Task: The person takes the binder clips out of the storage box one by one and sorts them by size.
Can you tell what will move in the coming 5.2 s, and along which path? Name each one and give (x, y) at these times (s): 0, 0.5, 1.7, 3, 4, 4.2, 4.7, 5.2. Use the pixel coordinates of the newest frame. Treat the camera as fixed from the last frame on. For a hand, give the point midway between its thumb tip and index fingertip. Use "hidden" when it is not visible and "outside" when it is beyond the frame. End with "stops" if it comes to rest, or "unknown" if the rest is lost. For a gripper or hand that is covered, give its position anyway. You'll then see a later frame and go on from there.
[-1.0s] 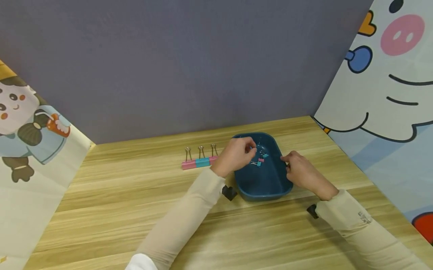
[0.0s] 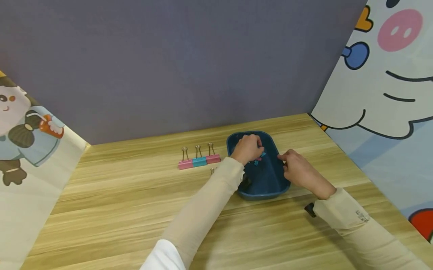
small teal binder clip: (256, 163) hidden hidden hidden (266, 158) (263, 151) (235, 148) (213, 167)
left hand: (265, 148) (262, 160) (263, 159) (269, 167) (271, 160) (268, 153) (240, 149) (217, 168)

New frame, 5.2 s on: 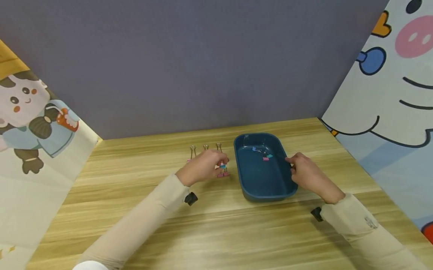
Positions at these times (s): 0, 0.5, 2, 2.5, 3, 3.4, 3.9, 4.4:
small teal binder clip: (223, 167) (214, 176) hidden hidden hidden (215, 176) stops
left hand: (227, 168) (216, 180) (254, 143) (271, 138) (276, 144) (272, 153) (272, 160) (272, 161)

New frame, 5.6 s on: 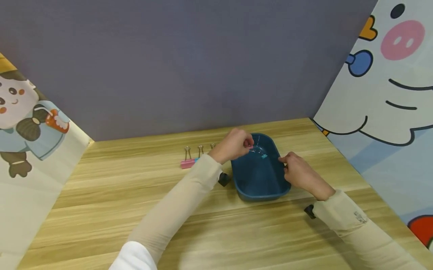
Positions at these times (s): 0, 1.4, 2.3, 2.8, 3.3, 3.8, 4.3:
small pink binder clip: (251, 148) (202, 176) stops
left hand: (254, 147) (206, 178) (217, 168) (236, 158) (252, 151) (265, 143) (269, 153)

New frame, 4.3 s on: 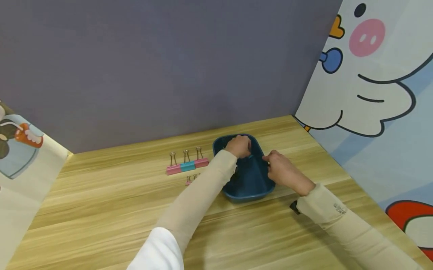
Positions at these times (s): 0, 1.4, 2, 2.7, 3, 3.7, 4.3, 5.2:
small teal binder clip: (250, 156) (249, 164) (250, 159) (226, 148) (213, 154) (176, 179) (181, 184) (180, 184)
left hand: (253, 153) (251, 162) (251, 158) (231, 150) (217, 157) (179, 183) (183, 187) (199, 166)

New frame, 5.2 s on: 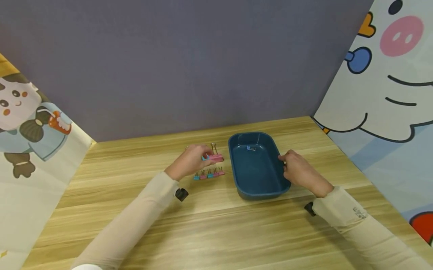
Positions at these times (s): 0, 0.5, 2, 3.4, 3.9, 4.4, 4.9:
small blue binder clip: (249, 148) (249, 148) hidden hidden (242, 137) (232, 139) (213, 151)
left hand: (216, 161) (238, 149) (258, 143) (261, 148) (245, 140) (234, 146) (217, 155)

